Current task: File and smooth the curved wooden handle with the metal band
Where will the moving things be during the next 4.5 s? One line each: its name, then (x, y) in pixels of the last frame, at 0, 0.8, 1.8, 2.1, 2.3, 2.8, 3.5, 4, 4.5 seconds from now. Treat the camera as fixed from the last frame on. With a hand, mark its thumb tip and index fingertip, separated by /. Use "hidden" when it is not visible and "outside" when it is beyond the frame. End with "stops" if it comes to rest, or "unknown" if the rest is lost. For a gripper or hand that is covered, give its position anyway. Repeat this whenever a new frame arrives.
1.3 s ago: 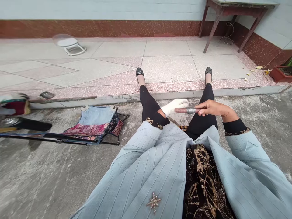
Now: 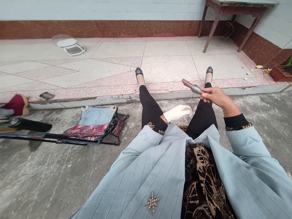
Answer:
reddish straight stick with wire coil: (200, 92) (198, 95) (200, 91) (199, 94) (197, 109) (197, 92) (199, 98) (199, 86) (194, 96)
curved light-brown wooden handle: hidden hidden (183, 117) (183, 122) (181, 121) (177, 118) (179, 120) (180, 113) hidden
left hand: (192, 111)/(190, 115) (188, 106)/(187, 109) (189, 102)/(188, 106) (190, 101)/(188, 104) (189, 102)/(187, 103) (191, 107)/(188, 110) (192, 98)/(191, 100) (190, 98)/(188, 102) unknown
right hand: (201, 95)/(199, 97) (198, 100)/(194, 99) (201, 96)/(198, 97) (201, 98)/(199, 99) (201, 111)/(201, 113) (197, 96)/(195, 96) (201, 102)/(197, 102) (198, 89)/(198, 89) (195, 99)/(191, 99)

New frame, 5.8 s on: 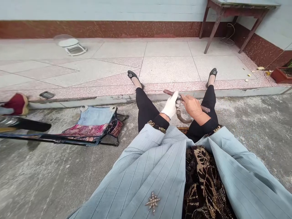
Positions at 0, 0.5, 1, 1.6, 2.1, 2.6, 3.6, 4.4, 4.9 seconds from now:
reddish straight stick with wire coil: (186, 100) (178, 98) (172, 108) (176, 121) hidden hidden hidden hidden hidden
curved light-brown wooden handle: (182, 119) (175, 115) (184, 110) (183, 111) (178, 111) (179, 111) (181, 111) (184, 105) (185, 104)
left hand: (177, 89)/(178, 99) (163, 84)/(170, 93) (161, 92)/(168, 97) (172, 99)/(172, 97) (166, 96)/(168, 97) (166, 97)/(168, 99) (171, 100)/(173, 100) (179, 109)/(180, 111) (180, 109)/(181, 110)
right hand: (182, 101)/(180, 95) (177, 119)/(175, 109) (179, 111)/(181, 110) (176, 112)/(179, 111) (176, 114)/(178, 115) unknown

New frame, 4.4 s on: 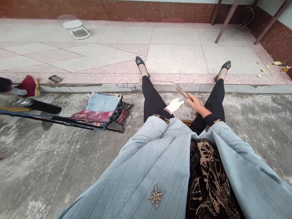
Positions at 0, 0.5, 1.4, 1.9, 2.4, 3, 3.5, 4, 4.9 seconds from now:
curved light-brown wooden handle: (189, 99) (191, 98) (195, 96) (191, 98) (194, 88) (203, 80) (201, 67) (206, 63) (199, 60)
left hand: (184, 102)/(185, 104) (185, 102)/(186, 103) (184, 101)/(183, 102) (182, 94)/(183, 95) (188, 88)/(187, 90) (189, 76)/(191, 78) (195, 78)/(193, 82) (191, 70)/(191, 74) (191, 72)/(189, 77)

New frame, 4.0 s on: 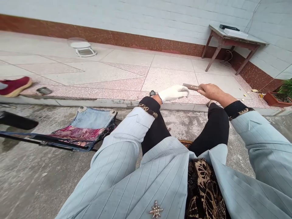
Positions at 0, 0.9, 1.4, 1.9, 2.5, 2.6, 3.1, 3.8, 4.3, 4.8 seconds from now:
curved light-brown wooden handle: (201, 89) (194, 86) (190, 103) (196, 89) (192, 106) (192, 106) (197, 94) (194, 101) (195, 96) (195, 96)
left hand: (189, 96)/(189, 98) (188, 96)/(186, 100) (184, 98)/(182, 100) unknown
right hand: (198, 92)/(199, 91) (191, 86)/(191, 87) (188, 104)/(192, 107) (194, 88)/(197, 93) (190, 107)/(194, 108) (190, 107)/(194, 108) (197, 92)/(197, 98) (191, 102)/(196, 104) (194, 96)/(196, 100) (192, 96)/(196, 99)

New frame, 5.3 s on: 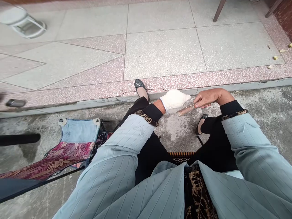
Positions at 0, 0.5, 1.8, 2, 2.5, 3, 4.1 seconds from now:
curved light-brown wooden handle: (195, 106) (196, 93) (198, 96) (202, 87) (197, 104) (198, 94) (198, 96)
left hand: (184, 101)/(184, 100) (190, 101)/(188, 103) (192, 103)/(190, 104) (193, 103)/(191, 106) (188, 96)/(185, 95) (194, 102)/(191, 103) unknown
right hand: (195, 109)/(202, 109) (192, 93)/(197, 98) (195, 98)/(200, 101) (195, 87)/(201, 92) (195, 109)/(201, 108) (195, 96)/(202, 100) (196, 99)/(201, 102)

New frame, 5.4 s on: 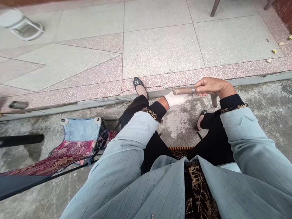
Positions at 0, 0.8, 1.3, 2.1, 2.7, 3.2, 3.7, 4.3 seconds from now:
curved light-brown wooden handle: (196, 90) (197, 97) (197, 93) (196, 90) (196, 96) (198, 85) (194, 101) (196, 85)
left hand: (190, 96)/(189, 98) (187, 94)/(185, 93) (190, 94)/(189, 95) (187, 97)/(185, 96) (187, 97)/(186, 97) (192, 100)/(190, 102) (187, 95)/(185, 94) (193, 99)/(190, 103)
right hand: (193, 94)/(200, 96) (194, 100)/(203, 99) (195, 95)/(200, 97) (192, 93)/(199, 94) (196, 100)/(201, 101) (191, 87)/(197, 90) (192, 105)/(197, 105) (190, 86)/(197, 90)

